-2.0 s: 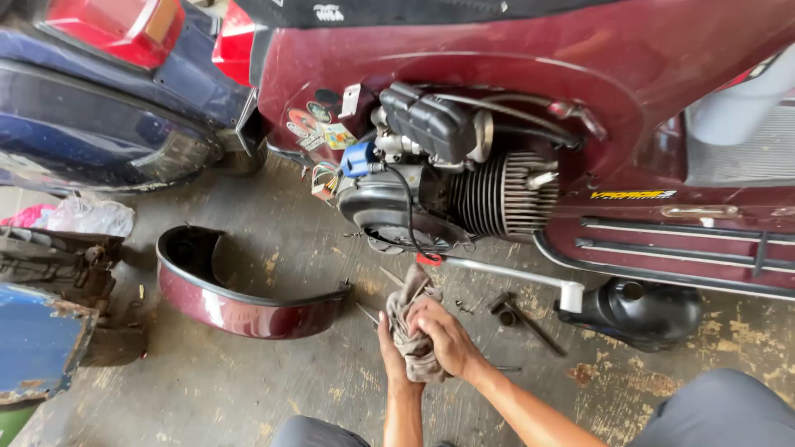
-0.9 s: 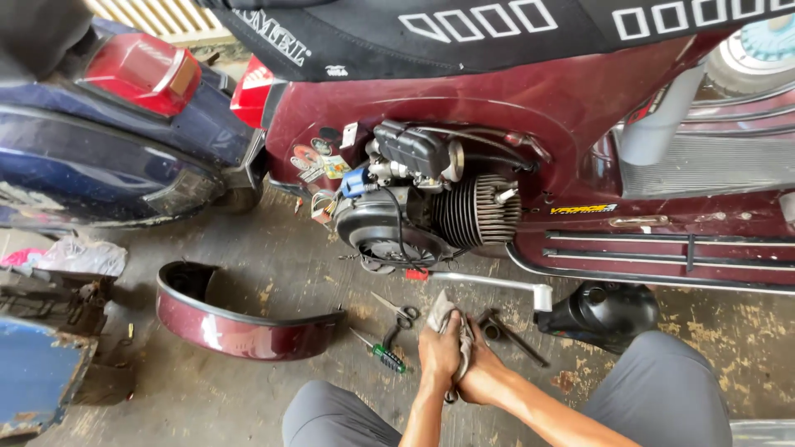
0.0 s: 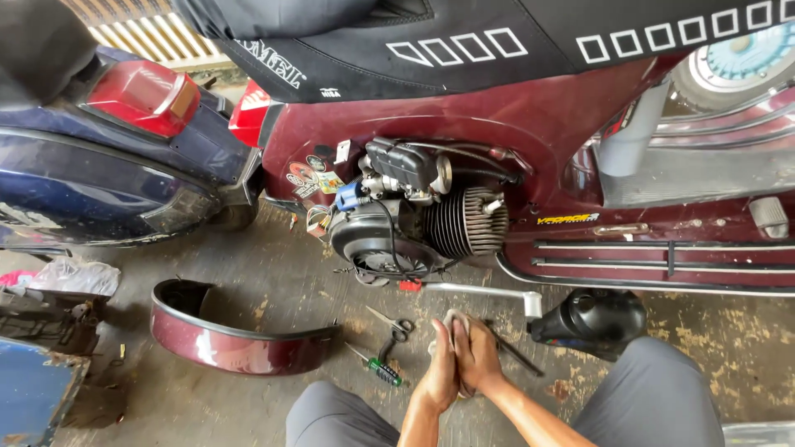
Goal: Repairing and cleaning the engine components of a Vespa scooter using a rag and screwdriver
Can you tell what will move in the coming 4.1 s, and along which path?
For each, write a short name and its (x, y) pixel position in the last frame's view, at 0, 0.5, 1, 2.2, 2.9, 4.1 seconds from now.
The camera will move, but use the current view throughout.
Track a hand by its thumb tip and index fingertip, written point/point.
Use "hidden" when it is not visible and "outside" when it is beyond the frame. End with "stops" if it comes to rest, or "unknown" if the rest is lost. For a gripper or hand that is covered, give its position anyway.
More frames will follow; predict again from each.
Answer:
dirty off-white rag: (452, 338) (450, 334) (468, 342) (455, 337) (408, 332) (485, 337)
left hand: (432, 326)/(478, 322) (410, 323)/(475, 325) (436, 335)/(498, 357) (443, 318)/(445, 316) (434, 317)/(445, 318) (492, 326)/(499, 333)
right hand: (455, 325)/(446, 325) (453, 329)/(453, 351) (476, 310)/(470, 338) (450, 329)/(433, 304) (472, 362)/(447, 317) (462, 319)/(462, 333)

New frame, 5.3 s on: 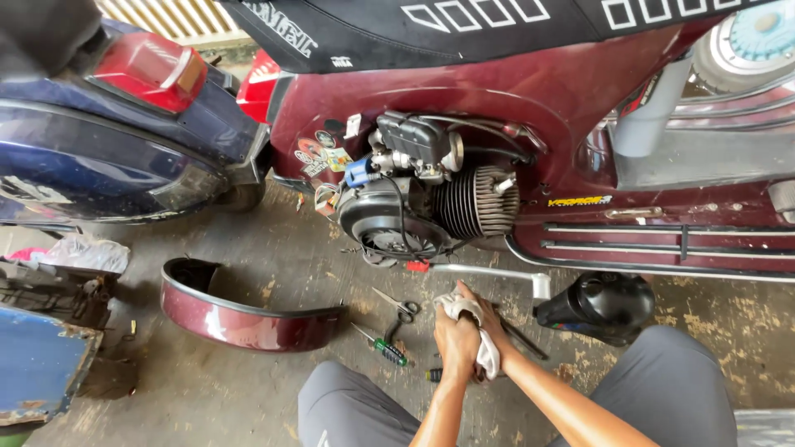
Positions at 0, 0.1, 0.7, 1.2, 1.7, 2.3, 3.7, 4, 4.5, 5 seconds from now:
dirty off-white rag: (470, 323) (467, 319) (462, 308) (457, 310) (441, 327) (342, 249) (396, 160) (348, 246) (370, 280) (380, 158)
left hand: (462, 305)/(460, 306) (457, 306)/(458, 304) (456, 307)/(457, 302) (458, 305)/(460, 303) (414, 305)/(436, 301) (345, 246)/(332, 228) (379, 166)/(401, 173) (312, 241)/(332, 226) (354, 269)/(358, 261) (393, 153)/(386, 152)
right hand: (454, 315)/(457, 281) (455, 314)/(456, 281) (460, 325)/(457, 301) (448, 319)/(447, 286) (465, 316)/(459, 287) (416, 185)/(438, 156) (429, 182)/(422, 147) (430, 178)/(428, 137) (466, 203)/(471, 176) (431, 151)/(434, 121)

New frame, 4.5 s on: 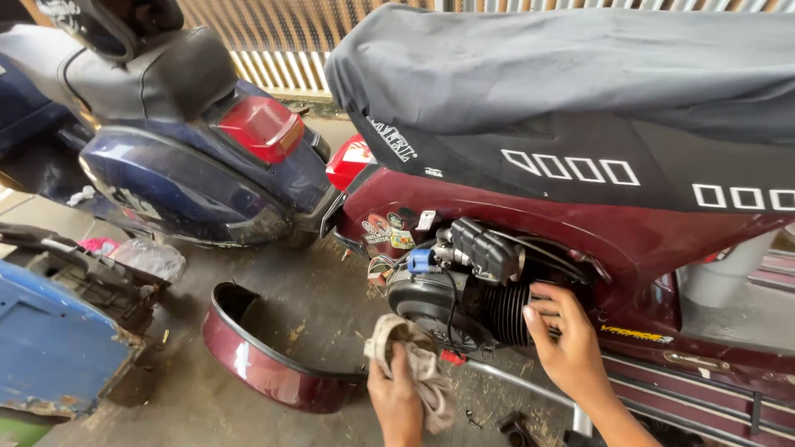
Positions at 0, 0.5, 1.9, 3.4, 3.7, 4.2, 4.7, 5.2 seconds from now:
dirty off-white rag: (412, 364) (454, 254) (476, 392) (522, 399) (446, 418) (455, 392) (450, 409) (447, 404)
left hand: (400, 349)/(404, 340) (467, 253)/(460, 249) (451, 401)/(498, 384) outside/(475, 422) outside (461, 402)/(469, 391) (454, 413)/(454, 400) (477, 412)/(471, 399)
right hand: (526, 315)/(535, 289) (505, 262)/(512, 233) (483, 382)/(471, 383) (534, 398)/(508, 400) (452, 442)/(446, 427) (446, 429)/(442, 410) (451, 432)/(443, 420) outside/(413, 446)

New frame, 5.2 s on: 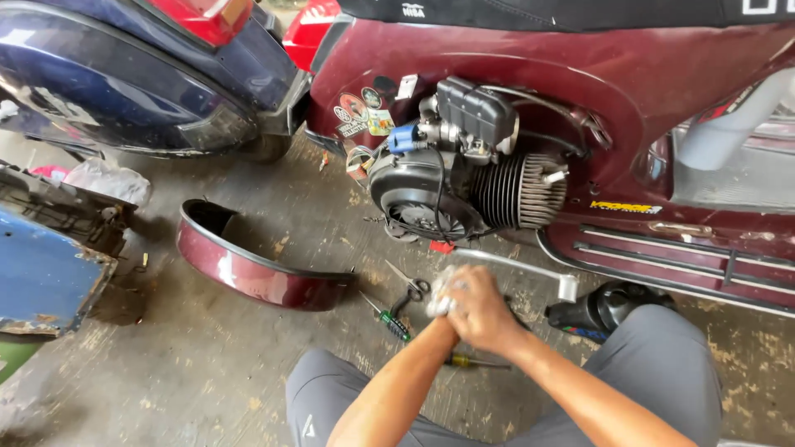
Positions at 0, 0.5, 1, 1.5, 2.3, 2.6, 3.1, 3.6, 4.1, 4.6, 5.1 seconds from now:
dirty off-white rag: (445, 293) (468, 271) (534, 284) (458, 271) (489, 235) (470, 278) (447, 259) (513, 259) (549, 266) (540, 291) (511, 294)
black plastic cylinder shroud with AXL logo: (605, 308) (605, 308) (605, 308) (605, 308) (605, 308) (605, 308) (605, 308) (605, 308) (605, 308) (628, 319) (624, 364)
left hand: (474, 302)/(468, 292) (472, 301)/(469, 297) (405, 252)/(486, 246) (395, 267)/(457, 234) (489, 238)/(477, 224) (487, 267)/(479, 261) (456, 243)/(460, 245) (543, 254)/(528, 254) (570, 275)/(548, 254) (551, 307)/(541, 270) (536, 293)/(518, 257)
right hand: (425, 346)/(412, 334) (471, 298)/(465, 292) (557, 270)/(546, 248) (457, 278)/(465, 270) (549, 205)/(505, 179) (520, 227)/(487, 209) (534, 234)/(499, 210) (632, 190)/(595, 178) (653, 297)/(647, 296) (631, 328)/(633, 305) (638, 357)/(648, 337)

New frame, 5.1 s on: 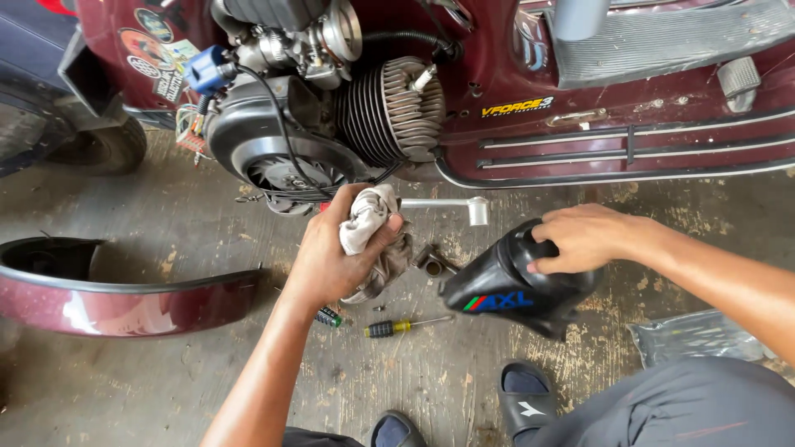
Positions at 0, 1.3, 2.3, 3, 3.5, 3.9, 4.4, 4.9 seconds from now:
dirty off-white rag: (375, 236) (260, 262) (333, 319) (408, 254) (402, 265) (405, 254) (406, 266) (402, 253)
black plastic cylinder shroud with AXL logo: (524, 281) (394, 290) (406, 229) (435, 253) (441, 254) (436, 248) (425, 295) (419, 287)
left hand: (399, 225)/(376, 193) (257, 257)/(243, 216) (357, 293)/(347, 300) (409, 286)/(391, 235) (424, 305)/(406, 229) (418, 286)/(377, 212) (394, 271)/(387, 234) (398, 267)/(371, 229)
right hand: (539, 270)/(546, 249) (465, 298)/(463, 273) (438, 269)/(463, 233) (429, 287)/(445, 237) (434, 286)/(458, 250) (434, 290)/(454, 261) (432, 319)/(443, 288) (432, 309)/(448, 286)

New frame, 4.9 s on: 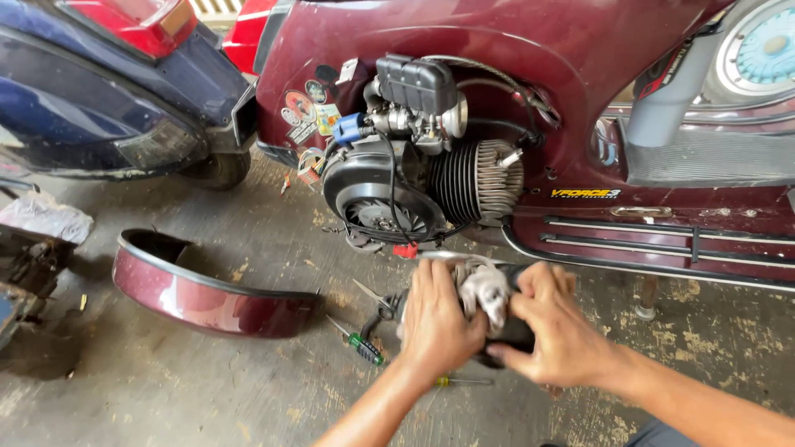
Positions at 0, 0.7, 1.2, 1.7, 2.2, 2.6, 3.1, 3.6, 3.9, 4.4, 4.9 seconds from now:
dirty off-white rag: (479, 294) (467, 305) (480, 313) (395, 305) (353, 255) (455, 271) (472, 253) (335, 281) (373, 285) (372, 251) (426, 277)
black plastic cylinder shroud with AXL logo: (507, 323) (509, 328) (511, 293) (507, 270) (496, 292) (515, 312) (500, 332) (498, 280) (516, 269) stops
left hand: (474, 306)/(456, 267) (452, 303)/(442, 278) (465, 319)/(449, 290) (390, 313)/(377, 268) (360, 263)/(334, 220) (477, 287)/(483, 234) (493, 276)/(494, 236) (327, 258)/(354, 243) (369, 274)/(389, 268) (371, 272)/(360, 236) (423, 280)/(424, 255)
right hand: (498, 354)/(517, 334) (489, 374)/(507, 351) (512, 330)/(533, 308) (531, 319)/(560, 296) (551, 290)/(560, 283) (529, 295)/(550, 296) (513, 322)/(521, 306) (558, 331)/(564, 319) (561, 338)/(568, 322) (554, 330)/(562, 314) (535, 334)/(543, 318)

